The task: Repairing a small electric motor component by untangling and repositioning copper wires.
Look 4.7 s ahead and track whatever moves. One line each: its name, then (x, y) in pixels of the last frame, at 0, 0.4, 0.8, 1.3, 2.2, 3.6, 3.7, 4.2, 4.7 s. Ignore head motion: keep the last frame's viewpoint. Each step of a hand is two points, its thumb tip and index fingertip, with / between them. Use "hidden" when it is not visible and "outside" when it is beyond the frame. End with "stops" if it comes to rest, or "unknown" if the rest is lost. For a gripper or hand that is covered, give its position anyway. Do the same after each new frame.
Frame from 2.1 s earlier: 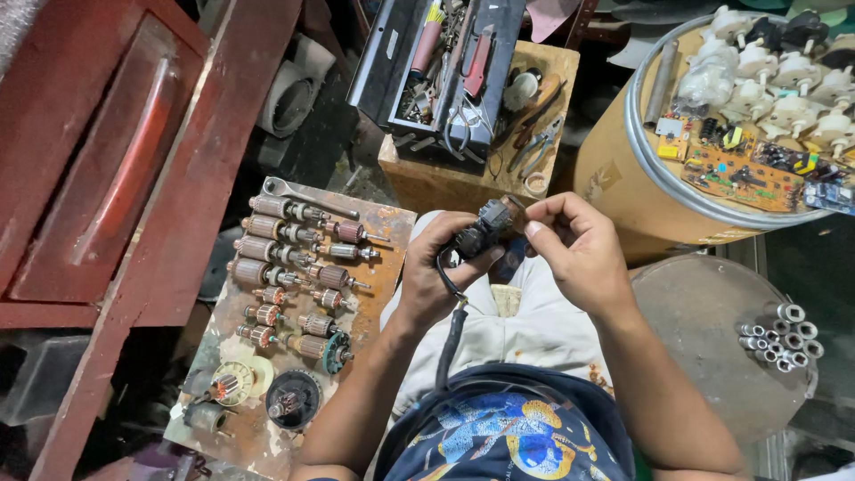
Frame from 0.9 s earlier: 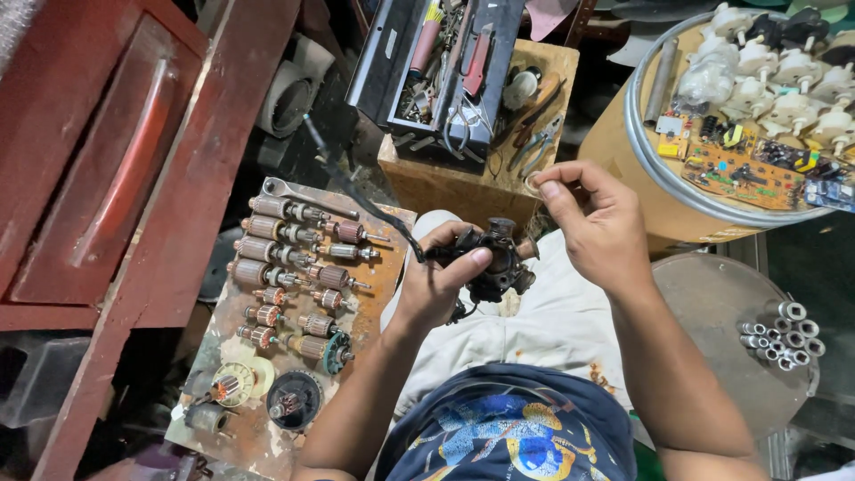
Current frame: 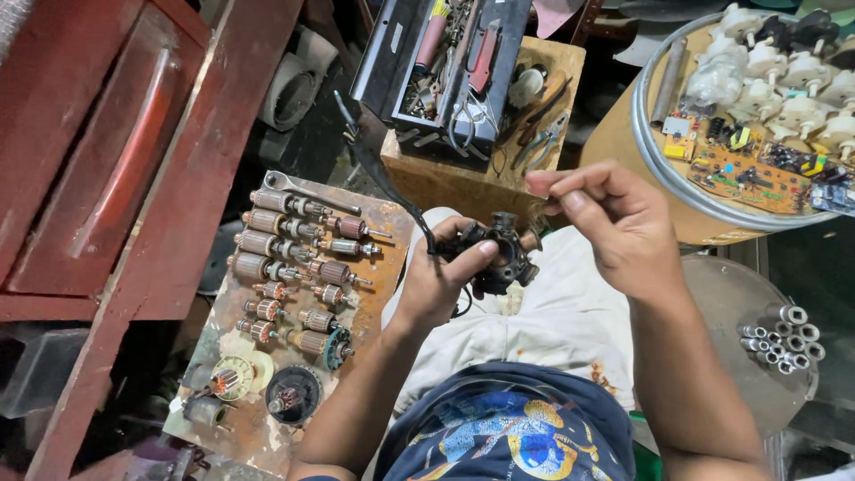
black motor stator with copper coil and cable: (497, 257) (479, 239) (494, 254) (494, 254) (474, 241) (471, 247) (454, 229) (470, 245) (480, 254)
left hand: (493, 248)/(487, 238) (458, 221)/(463, 217) (488, 238)/(482, 234) (477, 230)/(480, 229) (452, 224)/(459, 223) (464, 232)/(457, 230) (438, 215)/(438, 216) (448, 222)/(454, 219) (464, 232)/(465, 233)
right hand: (569, 195)/(558, 193) (554, 242)/(544, 240) (600, 207)/(585, 208) (549, 208)/(541, 187) (568, 192)/(576, 178) (603, 195)/(593, 197) (605, 220)/(598, 218) (525, 255)/(512, 224) (529, 231)/(523, 234)

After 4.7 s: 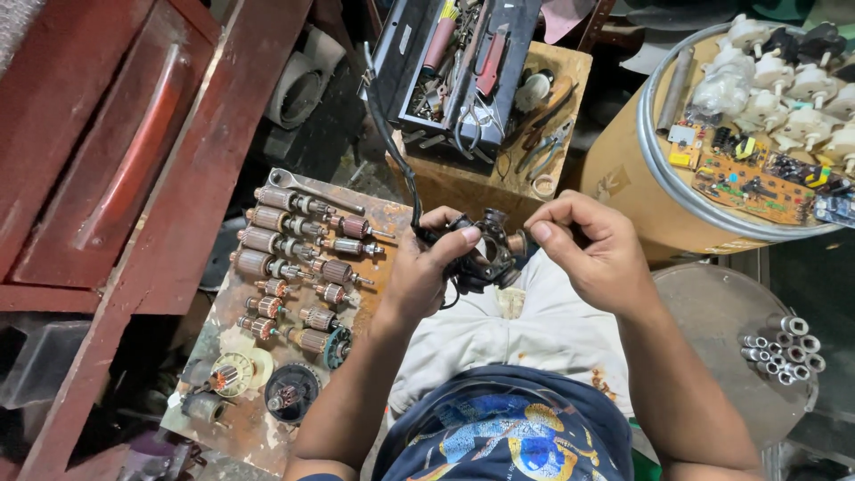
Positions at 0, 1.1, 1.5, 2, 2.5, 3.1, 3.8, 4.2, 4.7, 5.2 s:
black motor stator with copper coil and cable: (485, 253) (471, 246) (474, 248) (493, 258) (464, 243) (486, 261) (486, 267) (461, 228) (481, 250) (473, 238)
left hand: (470, 230)/(470, 232) (445, 226)/(461, 225) (448, 227)/(464, 224) (480, 239)/(482, 235) (436, 215)/(451, 218) (468, 235)/(475, 235) (474, 240)/(474, 243) (436, 204)/(440, 210) (462, 229)/(469, 225) (449, 218)/(456, 219)
right hand: (535, 231)/(529, 234) (522, 249)/(514, 221) (519, 243)/(511, 229) (531, 224)/(526, 220) (524, 247)/(529, 251) (529, 234)/(522, 233) (563, 192)/(555, 193) (561, 266)/(581, 270) (523, 250)/(516, 249) (533, 275)/(530, 278)

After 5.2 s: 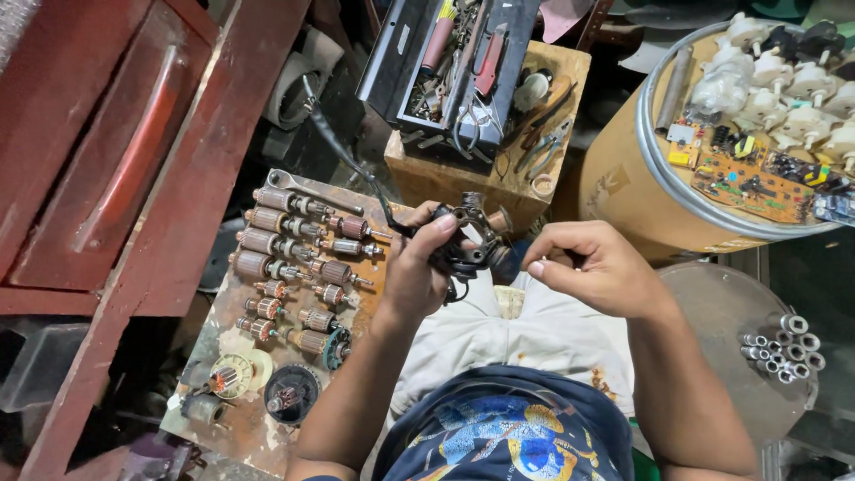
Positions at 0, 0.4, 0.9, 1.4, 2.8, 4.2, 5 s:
black motor stator with copper coil and cable: (470, 238) (490, 257) (476, 254) (461, 233) (474, 249) (486, 254) (467, 233)
left hand: (446, 218)/(453, 219) (476, 239)/(474, 236) (461, 231)/(468, 232) (436, 213)/(440, 214) (456, 227)/(461, 228) (482, 237)/(474, 236) (452, 212)/(450, 214)
right hand: (530, 274)/(528, 277) (551, 233)/(534, 215) (527, 236)/(515, 231) (545, 270)/(524, 260) (528, 244)/(506, 229) (562, 248)/(536, 232) (543, 271)/(523, 261)

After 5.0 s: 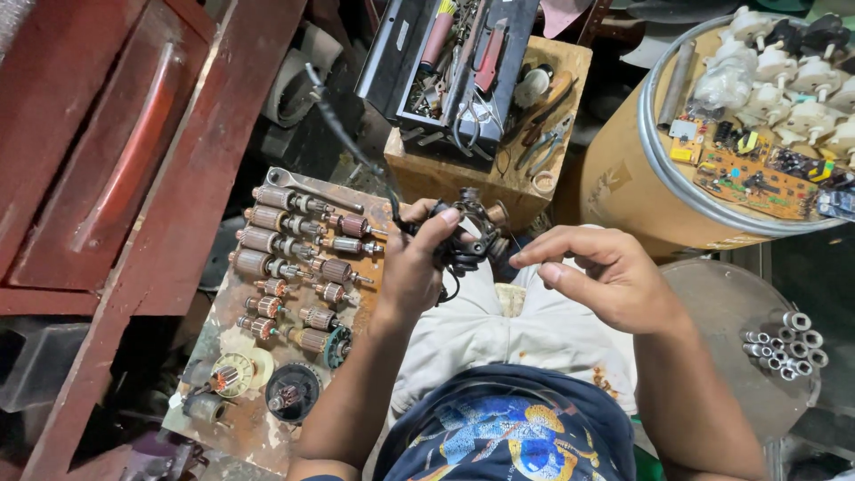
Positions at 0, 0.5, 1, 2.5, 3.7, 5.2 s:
black motor stator with copper coil and cable: (468, 232) (489, 256) (490, 265) (478, 252) (483, 252) (483, 262)
left hand: (453, 211)/(451, 213) (482, 238)/(475, 235) (478, 245)/(475, 240) (459, 232)/(466, 227) (475, 237)/(473, 233) (470, 238)/(471, 235)
right hand: (544, 271)/(524, 261) (560, 235)/(537, 217) (546, 232)/(524, 203) (544, 239)/(524, 221) (554, 250)/(531, 233) (546, 243)/(524, 220)

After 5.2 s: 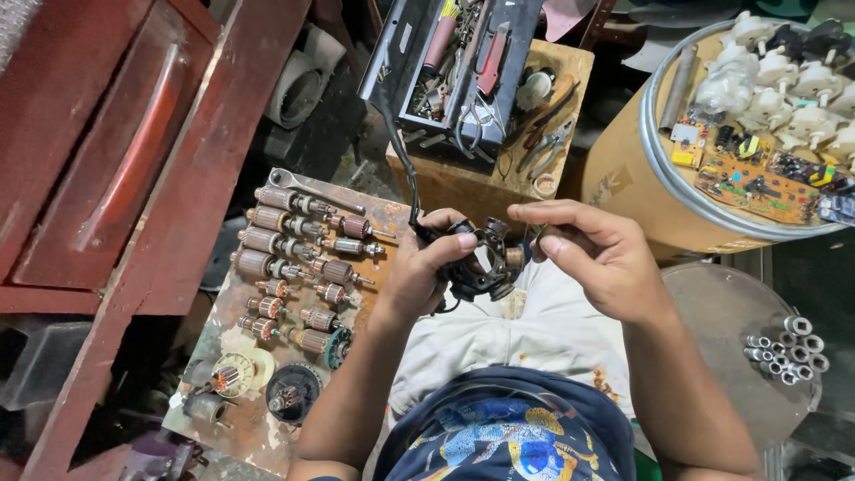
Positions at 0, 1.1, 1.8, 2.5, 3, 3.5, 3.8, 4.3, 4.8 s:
black motor stator with copper coil and cable: (482, 261) (470, 245) (476, 249) (489, 262) (470, 245) (466, 231) (463, 232) (469, 243) (464, 233)
left hand: (469, 237)/(471, 233) (447, 224)/(457, 222) (455, 226)/(466, 226) (478, 248)/(477, 237) (446, 218)/(456, 222) (455, 208)/(451, 211) (439, 206)/(443, 209) (442, 218)/(448, 222) (451, 213)/(450, 219)
right hand: (544, 241)/(523, 218) (547, 233)/(553, 229) (521, 254)/(508, 236) (536, 223)/(528, 223) (531, 235)/(525, 234) (560, 259)/(548, 264) (561, 275)/(553, 276) (521, 236)/(508, 234) (566, 251)/(554, 251)

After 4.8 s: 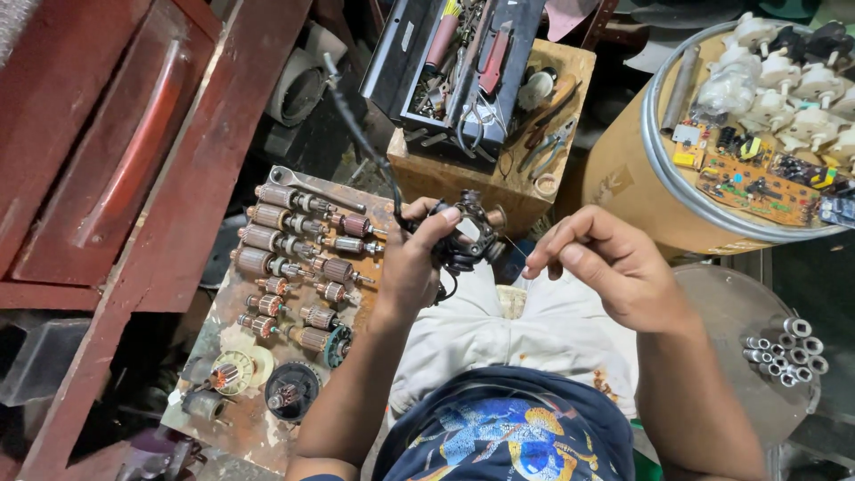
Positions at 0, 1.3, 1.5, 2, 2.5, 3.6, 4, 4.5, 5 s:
black motor stator with copper coil and cable: (466, 232) (469, 236) (484, 259) (475, 246) (471, 238) (473, 234) (486, 255) (466, 241) (467, 242)
left hand: (453, 212)/(451, 218) (446, 213)/(451, 214) (472, 237)/(476, 236) (458, 223)/(462, 222) (453, 215)/(455, 218) (459, 215)/(458, 217) (475, 242)/(475, 235) (441, 222)/(455, 218) (442, 216)/(453, 218)
right hand: (569, 251)/(556, 251) (548, 253)/(538, 250) (555, 225)/(545, 224) (527, 235)/(514, 231) (554, 273)/(542, 278) (572, 268)/(561, 268) (548, 237)/(538, 234) (569, 215)/(572, 199) (551, 226)/(541, 210)

